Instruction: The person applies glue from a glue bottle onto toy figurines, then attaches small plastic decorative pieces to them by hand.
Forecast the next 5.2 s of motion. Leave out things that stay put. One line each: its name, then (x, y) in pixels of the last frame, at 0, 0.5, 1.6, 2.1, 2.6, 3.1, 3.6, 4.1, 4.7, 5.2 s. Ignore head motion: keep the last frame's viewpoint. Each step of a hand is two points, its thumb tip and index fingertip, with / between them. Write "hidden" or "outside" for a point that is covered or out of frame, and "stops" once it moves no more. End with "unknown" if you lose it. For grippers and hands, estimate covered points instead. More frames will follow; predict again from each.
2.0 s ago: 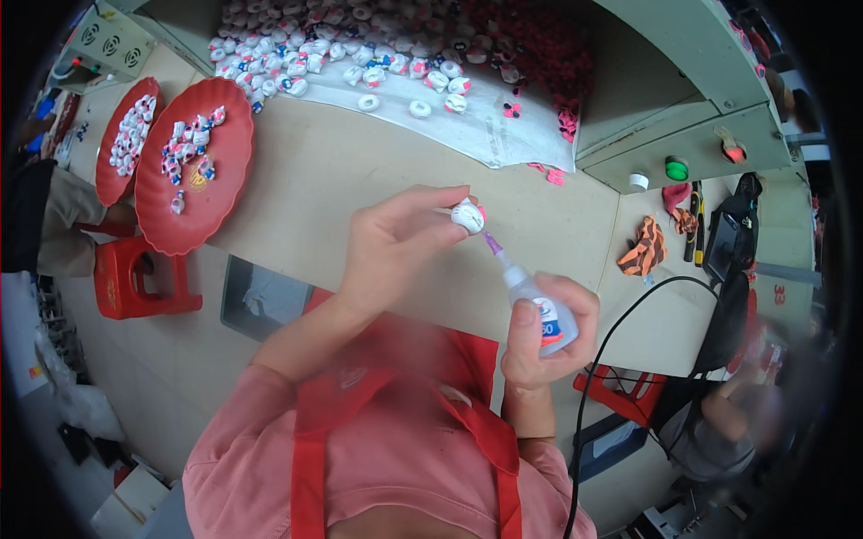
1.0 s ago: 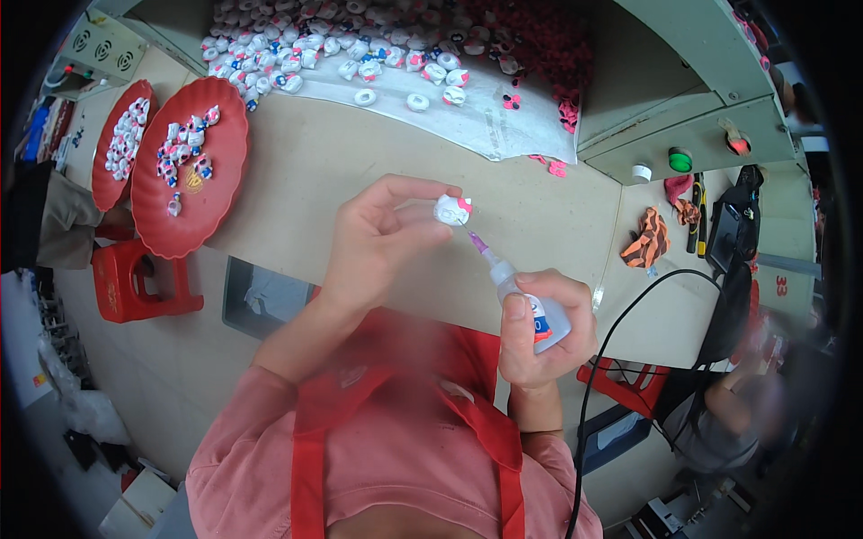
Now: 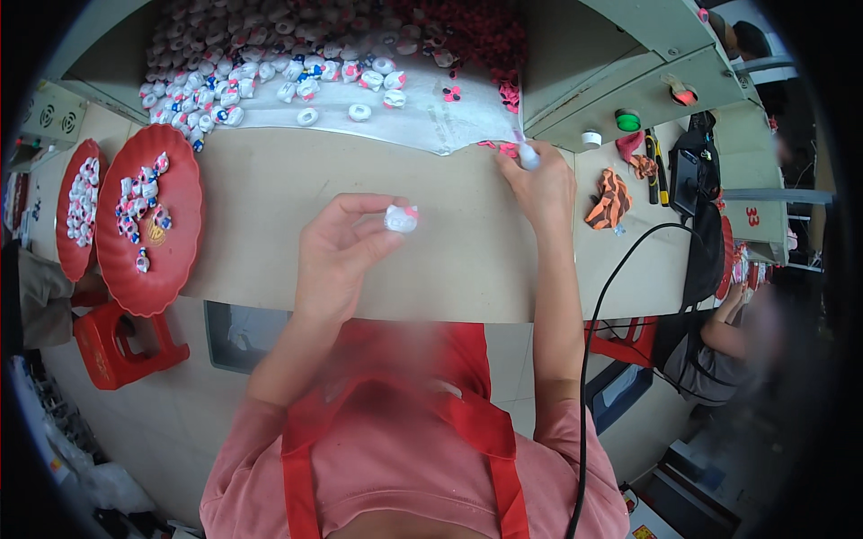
clear glue bottle with purple nozzle: (529, 156) (503, 249) (492, 231) (388, 225) (436, 234) (485, 221) (487, 232) (517, 296) (491, 299) (496, 295)
white cat figurine head: (401, 218) (435, 217) (428, 220) (105, 191) hidden hidden hidden hidden hidden hidden
white cat figurine head: hidden hidden hidden hidden hidden hidden (368, 185) (399, 212) stops
small pink plastic bow: (508, 151) (447, 239) (439, 220) hidden hidden hidden hidden hidden hidden hidden
left hand: (394, 238)/(390, 203) (427, 236)/(429, 202) (420, 233)/(423, 202) (112, 199)/(110, 192) (232, 103)/(236, 78) (294, 126)/(295, 106) (344, 183)/(362, 150) (403, 239)/(392, 179) (397, 239)/(391, 198) (393, 239)/(388, 195)
right hand: (518, 161)/(529, 154) (456, 244)/(465, 230) (438, 233)/(446, 215) (339, 223)/(337, 216) (408, 239)/(412, 214) (469, 239)/(484, 202) (471, 253)/(484, 212) (491, 300)/(519, 261) (464, 295)/(480, 268) (471, 291)/(483, 267)

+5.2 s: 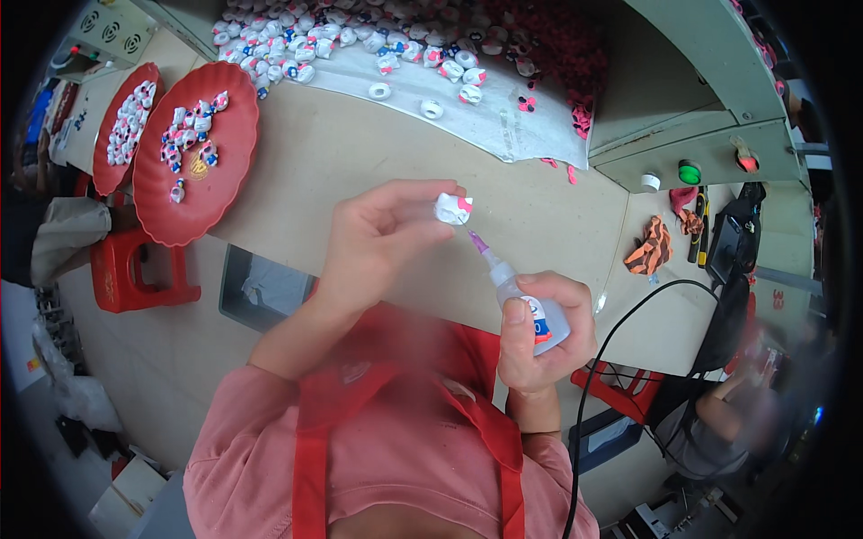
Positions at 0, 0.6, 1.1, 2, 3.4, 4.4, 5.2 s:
clear glue bottle with purple nozzle: (534, 313) (541, 319) (585, 180) (536, 262) (459, 246) (493, 232) (536, 246)
white cat figurine head: (453, 209) (459, 209) (442, 210) (476, 229) hidden hidden hidden
white cat figurine with blue body: hidden hidden hidden (416, 53) (397, 49) (379, 164) (208, 133)
small pink plastic bow: (570, 174) (570, 174) (569, 171) (483, 234) hidden hidden hidden
left hand: (442, 232)/(448, 187) (447, 230)/(454, 186) (436, 226)/(444, 192) (465, 242)/(476, 210) (383, 57)/(398, 38) (378, 181)/(387, 132) (427, 53)/(430, 31)
right hand: (511, 303)/(527, 282) (517, 301)/(532, 279) (578, 185)/(583, 182) (482, 247)/(492, 230) (411, 242)/(419, 225) (467, 244)/(494, 208) (517, 252)/(538, 224)

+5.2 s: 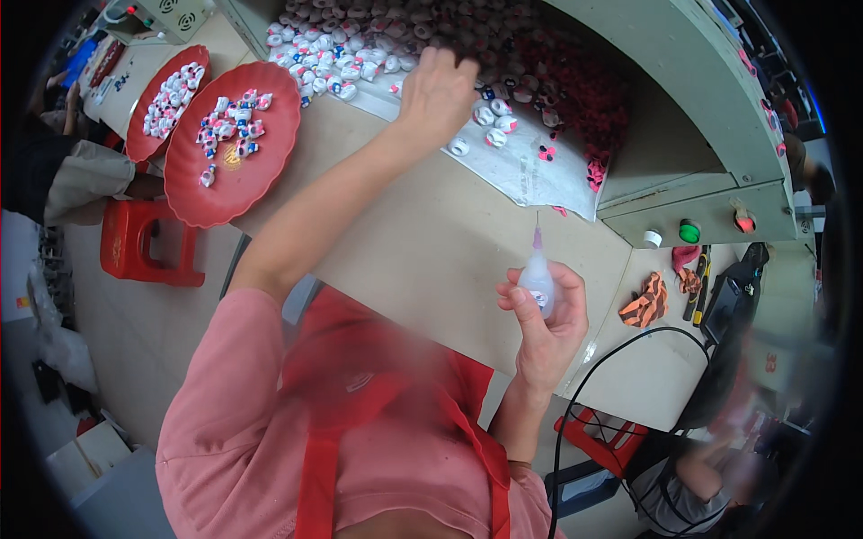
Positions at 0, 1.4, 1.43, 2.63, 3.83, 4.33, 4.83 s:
clear glue bottle with purple nozzle: (537, 284) (530, 322) (530, 322) (540, 327) (645, 326) (567, 327) (586, 228)
orange and brown patterned cloth: (645, 302) (645, 302) (645, 302) (645, 302) (659, 301) (552, 280) (623, 292)
white cat figurine with blue body: hidden (468, 224) (468, 225) (468, 230) (516, 269) (528, 292) (476, 257)
left hand: (463, 90)/(469, 69) (456, 244)/(464, 201) (456, 244)/(464, 201) (452, 248)/(469, 209) (491, 266)/(514, 253) (519, 297)/(538, 280) (456, 260)/(480, 232)
right hand: (518, 287)/(542, 264) (506, 309)/(531, 293) (506, 308)/(530, 292) (520, 310)/(536, 296) (637, 314)/(646, 316) (538, 304)/(552, 301) (572, 225)/(583, 225)

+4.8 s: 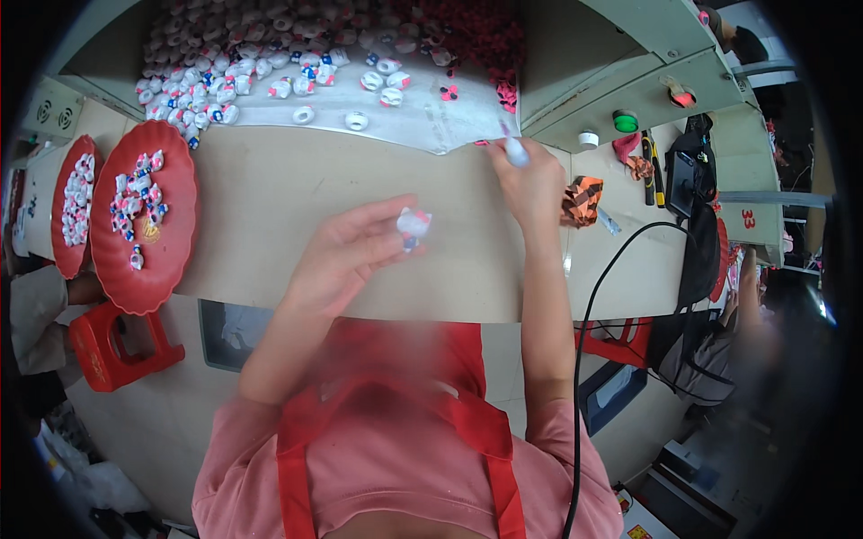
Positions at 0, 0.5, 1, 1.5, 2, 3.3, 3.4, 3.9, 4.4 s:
clear glue bottle with purple nozzle: (515, 152) (515, 196) (489, 223) (472, 216) (479, 246) (478, 220) (474, 233) (477, 230) (457, 218)
white cat figurine with blue body: (413, 225) (403, 208) (422, 212) (408, 216) (415, 214) (403, 219) (401, 219) (413, 222) (401, 213)
small pink plastic bow: (483, 143) (476, 192) (432, 218) (417, 212) (423, 214) (408, 218) (404, 219) (419, 223) (406, 209)
left hand: (393, 237)/(407, 199) (392, 225)/(395, 186) (412, 233)/(414, 193) (401, 239)/(404, 200) (405, 229)/(408, 198) (395, 233)/(396, 206) (393, 234)/(396, 207) (403, 238)/(410, 205) (384, 224)/(391, 194)
right hand: (500, 155)/(511, 150) (477, 200)/(482, 191) (433, 229)/(445, 219) (416, 225)/(429, 210) (433, 228)/(445, 222) (420, 228)/(435, 214) (416, 230)/(432, 216) (420, 235)/(426, 218) (409, 214)/(412, 214)

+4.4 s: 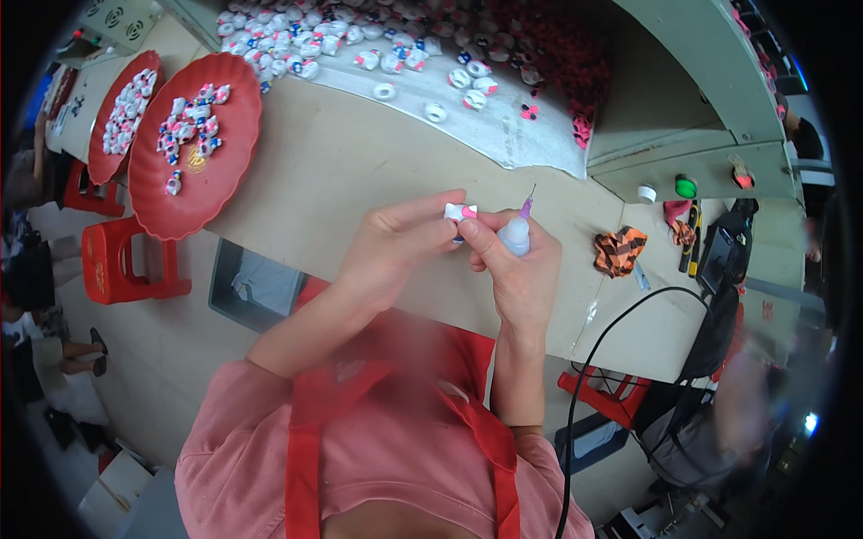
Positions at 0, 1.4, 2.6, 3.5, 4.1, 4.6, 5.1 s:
clear glue bottle with purple nozzle: (514, 236) (530, 315) (536, 309) (550, 118) (544, 236) (524, 232) (496, 226)
white cat figurine with blue body: (417, 58) (442, 192) (455, 205) (418, 187) (487, 213) (464, 203) (441, 201)
small pink plastic bow: (529, 112) (529, 112) (529, 112) (532, 114) (498, 217) (472, 207) (447, 203)
left hand: (443, 221)/(456, 195) (434, 219)/(440, 166) (441, 228)/(450, 181) (411, 209)/(418, 170) (469, 230)/(479, 188) (453, 214)/(464, 186) (427, 211)/(437, 185)
right hand: (470, 219)/(472, 220) (513, 308)/(545, 279) (514, 291)/(533, 272) (531, 123)/(549, 127) (499, 229)/(506, 218) (476, 221)/(482, 205) (451, 218)/(459, 208)

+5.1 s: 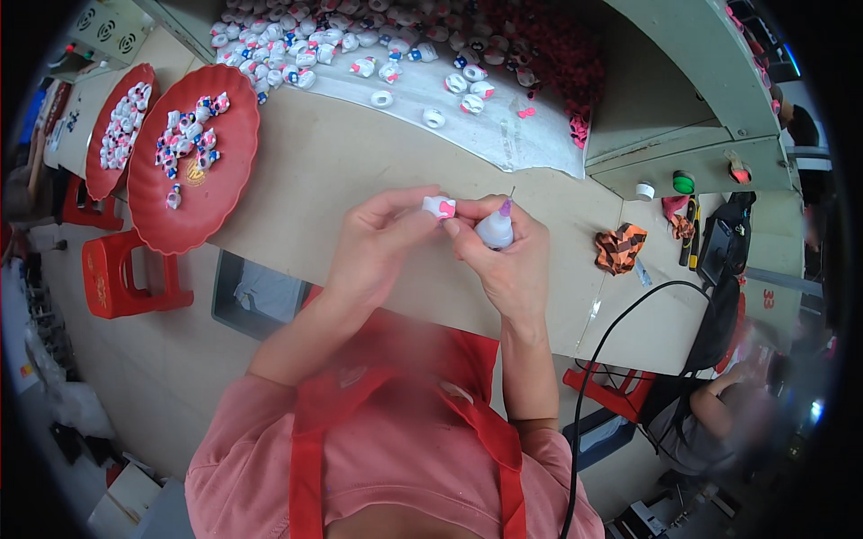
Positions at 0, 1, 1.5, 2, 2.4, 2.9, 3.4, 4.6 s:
clear glue bottle with purple nozzle: (495, 229) (526, 235) (538, 304) (533, 301) (542, 298) (554, 298) (543, 157) (554, 253)
white cat figurine with blue body: (440, 208) (223, 121) stops
white cat figurine with blue body: (423, 53) (440, 65) (462, 201) (465, 208) (464, 205) (470, 205) (437, 188) (500, 227)
small pink plastic bow: (526, 112) (526, 112) (526, 112) (526, 112) (526, 112) (526, 112) (526, 112) (510, 230)
left hand: (426, 218)/(435, 191) (422, 81)/(436, 60) (457, 230)/(457, 175) (459, 237)/(460, 185) (457, 232)/(461, 183) (461, 228)/(467, 182) (431, 213)/(433, 171) (487, 247)/(499, 209)
right hand: (450, 223)/(458, 213) (501, 237)/(527, 203) (516, 289)/(537, 267) (512, 285)/(528, 266) (521, 284)/(536, 265) (535, 284)/(548, 266) (521, 155)/(534, 141) (511, 240)/(520, 232)

